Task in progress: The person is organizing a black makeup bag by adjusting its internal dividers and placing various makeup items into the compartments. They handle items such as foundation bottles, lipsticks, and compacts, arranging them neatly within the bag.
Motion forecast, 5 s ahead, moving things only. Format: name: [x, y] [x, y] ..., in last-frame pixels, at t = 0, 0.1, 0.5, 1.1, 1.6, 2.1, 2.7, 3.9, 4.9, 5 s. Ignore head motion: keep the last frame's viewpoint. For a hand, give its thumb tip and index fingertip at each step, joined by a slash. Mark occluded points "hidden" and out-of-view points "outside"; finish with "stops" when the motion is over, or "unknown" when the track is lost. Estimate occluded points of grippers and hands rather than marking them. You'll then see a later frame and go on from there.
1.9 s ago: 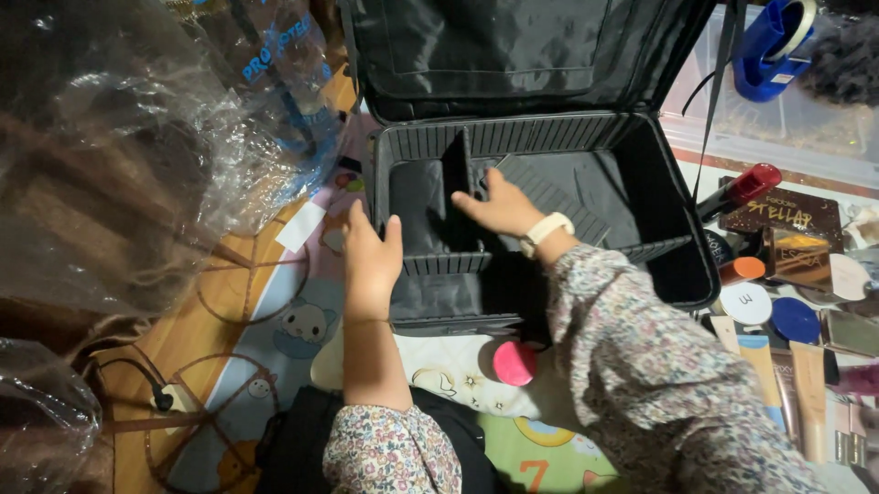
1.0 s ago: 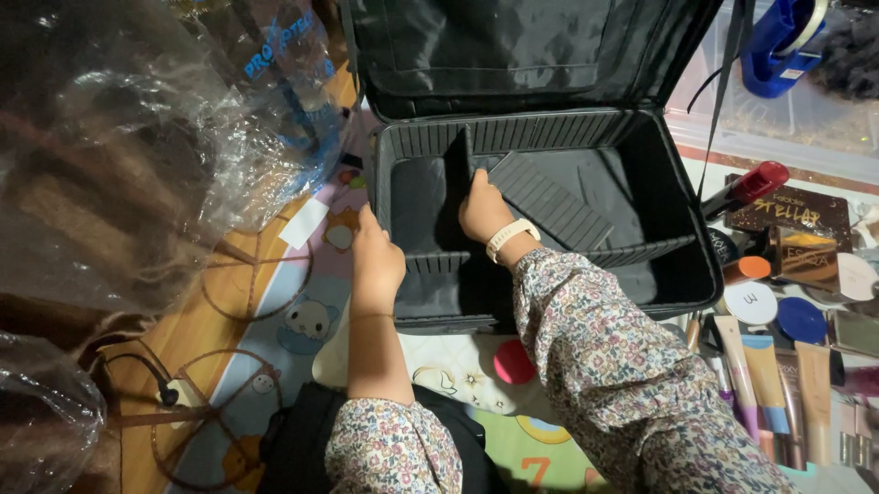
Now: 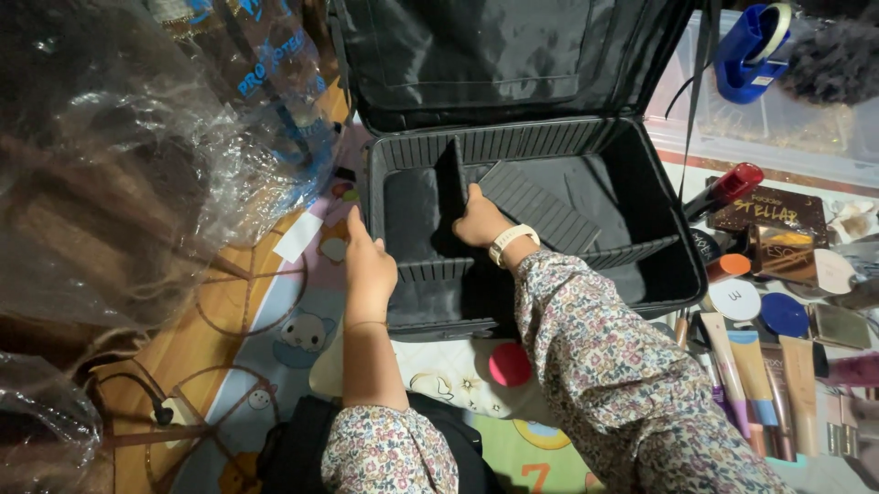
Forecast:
small square black ribbed divider: hidden hidden hidden [681, 365] [681, 365] [681, 365] [681, 365] [667, 361] [665, 281] [656, 274]
left hand: [373, 241]/[353, 209] [373, 242]/[350, 207] [373, 240]/[342, 208] [379, 244]/[366, 218] [380, 241]/[361, 208] [479, 275]/[474, 256] [524, 269]/[513, 226] [648, 414]/[670, 340] [513, 282]/[520, 265] [485, 289]/[494, 279]
right hand: [456, 224]/[468, 200] [453, 224]/[468, 200] [459, 225]/[473, 201] [423, 269]/[403, 255] [488, 254]/[479, 252] [516, 328]/[519, 325] [549, 340]/[532, 305] [647, 404]/[691, 347] [647, 290]/[647, 292] [645, 276]/[645, 283]

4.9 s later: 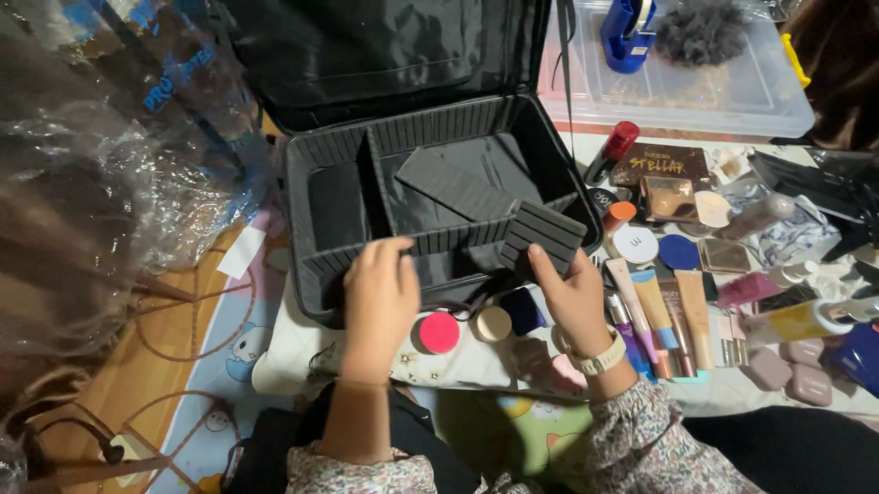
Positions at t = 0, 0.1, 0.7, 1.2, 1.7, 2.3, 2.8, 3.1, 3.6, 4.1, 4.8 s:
small square black ribbed divider: [543, 240] [535, 235] [469, 254] [470, 246] [493, 217] [467, 226] [463, 226] [464, 226] [466, 225] [464, 227] [479, 240]
left hand: [408, 261]/[414, 245] [388, 273]/[397, 263] [409, 280]/[430, 245] [412, 282]/[428, 238] [412, 280]/[429, 236] [416, 280]/[428, 234] [417, 281]/[428, 235] [416, 280]/[427, 235] [417, 282]/[426, 237] [434, 270]/[436, 239] [435, 271]/[436, 235]
right hand: [528, 250]/[530, 253] [527, 239]/[530, 245] [506, 255]/[491, 242] [495, 248]/[496, 235] [496, 227]/[521, 243] [474, 233]/[492, 221] [470, 229]/[493, 228] [469, 228]/[490, 225] [467, 225]/[485, 220] [467, 225]/[484, 227] [495, 248]/[504, 240]

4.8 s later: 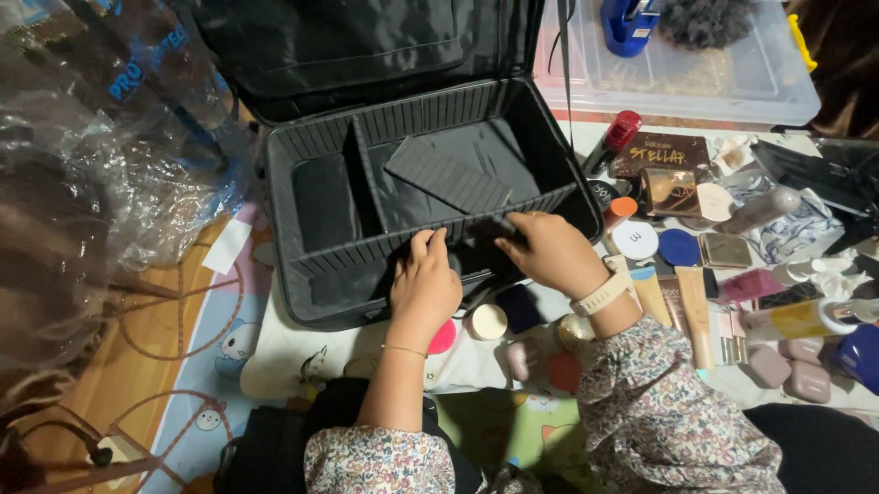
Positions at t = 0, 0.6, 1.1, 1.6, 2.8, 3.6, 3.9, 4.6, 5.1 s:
small square black ribbed divider: [488, 239] [483, 242] [502, 260] stops
left hand: [442, 271]/[442, 233] [444, 272]/[444, 235] [477, 260]/[482, 234] [590, 314]/[593, 291] [716, 370]/[716, 352] [637, 355]/[642, 317] [629, 381]/[652, 336] [631, 377]/[638, 333] [627, 374]/[633, 331]
right hand: [505, 248]/[514, 238] [500, 255]/[502, 237] [522, 262]/[524, 259] [647, 334]/[657, 335] outside [705, 359]/[698, 344] [666, 357]/[663, 338] [658, 341]/[652, 330] [644, 346]/[651, 322]

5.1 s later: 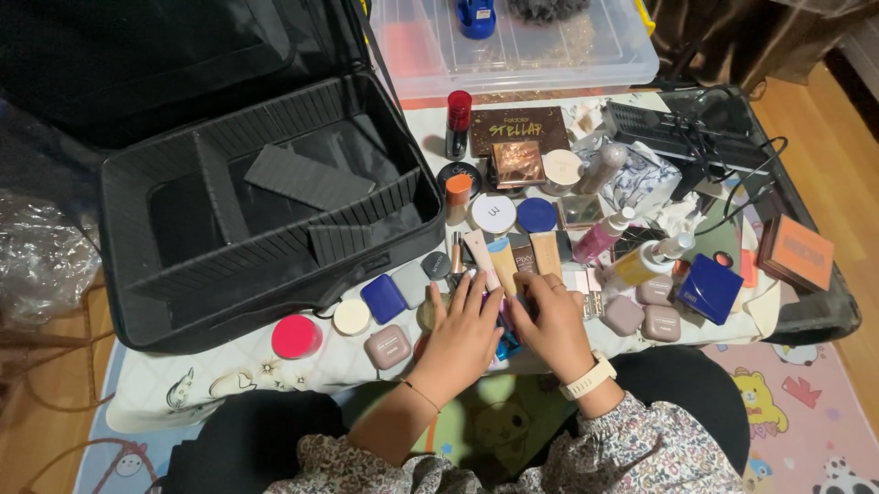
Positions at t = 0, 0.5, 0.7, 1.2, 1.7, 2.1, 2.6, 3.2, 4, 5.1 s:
black padded divider panel: [220, 188] [220, 188] [220, 188] [220, 188] [220, 188] [247, 165] [253, 167] [253, 171] [209, 150] [231, 168]
left hand: [497, 330]/[498, 289] [496, 331]/[498, 286] [495, 331]/[497, 282] [299, 240]/[265, 195] [221, 244]/[212, 217] [250, 262]/[252, 235] [158, 243]/[158, 216] [177, 242]/[157, 226] [186, 259]/[161, 227] [184, 257]/[158, 226]
right hand: [511, 302]/[516, 277] [507, 304]/[514, 277] [507, 301]/[515, 270] [378, 286]/[357, 257] [246, 201]/[250, 185] [255, 185]/[271, 161] [262, 174]/[259, 148] [260, 176]/[256, 144] [219, 160]/[198, 119] [236, 174]/[227, 145]

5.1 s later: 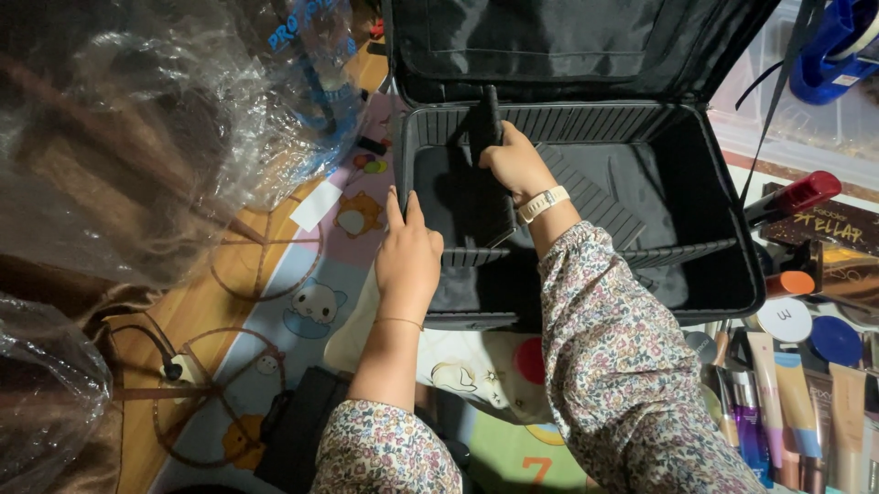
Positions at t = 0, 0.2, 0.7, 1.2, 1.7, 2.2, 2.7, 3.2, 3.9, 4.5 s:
black padded divider panel: [493, 165] [493, 165] [490, 162] [483, 162] [485, 163] [483, 166] [481, 165] [474, 165] stops
left hand: [424, 237]/[409, 197] [440, 226]/[411, 197] [443, 234]/[410, 195] [441, 234]/[409, 190] stops
right hand: [482, 167]/[481, 134] [482, 166]/[480, 134] [476, 163]/[476, 131] [466, 140]/[473, 127] [471, 142]/[466, 148] [470, 145]/[465, 152] [465, 133]/[462, 150] [458, 137]/[458, 146] [458, 132]/[460, 130] [459, 128]/[462, 128]

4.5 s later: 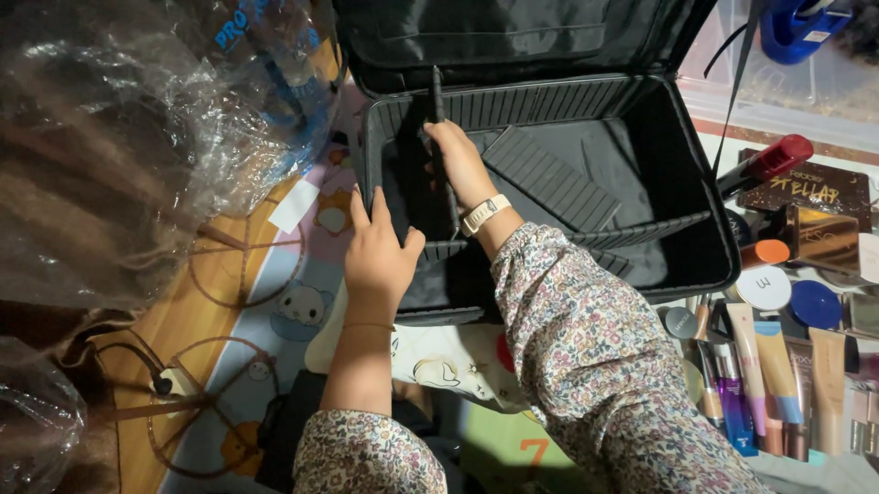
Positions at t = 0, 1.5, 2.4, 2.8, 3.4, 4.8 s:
left hand: [408, 233]/[377, 193] [410, 236]/[379, 193] [445, 242]/[388, 198] [439, 245]/[387, 198] [432, 252]/[408, 234] [435, 208]/[425, 182]
right hand: [423, 124]/[429, 122] [421, 146]/[433, 145] [403, 186]/[438, 176] [424, 182]/[444, 175] [421, 213]/[454, 230] [525, 273]/[522, 256]

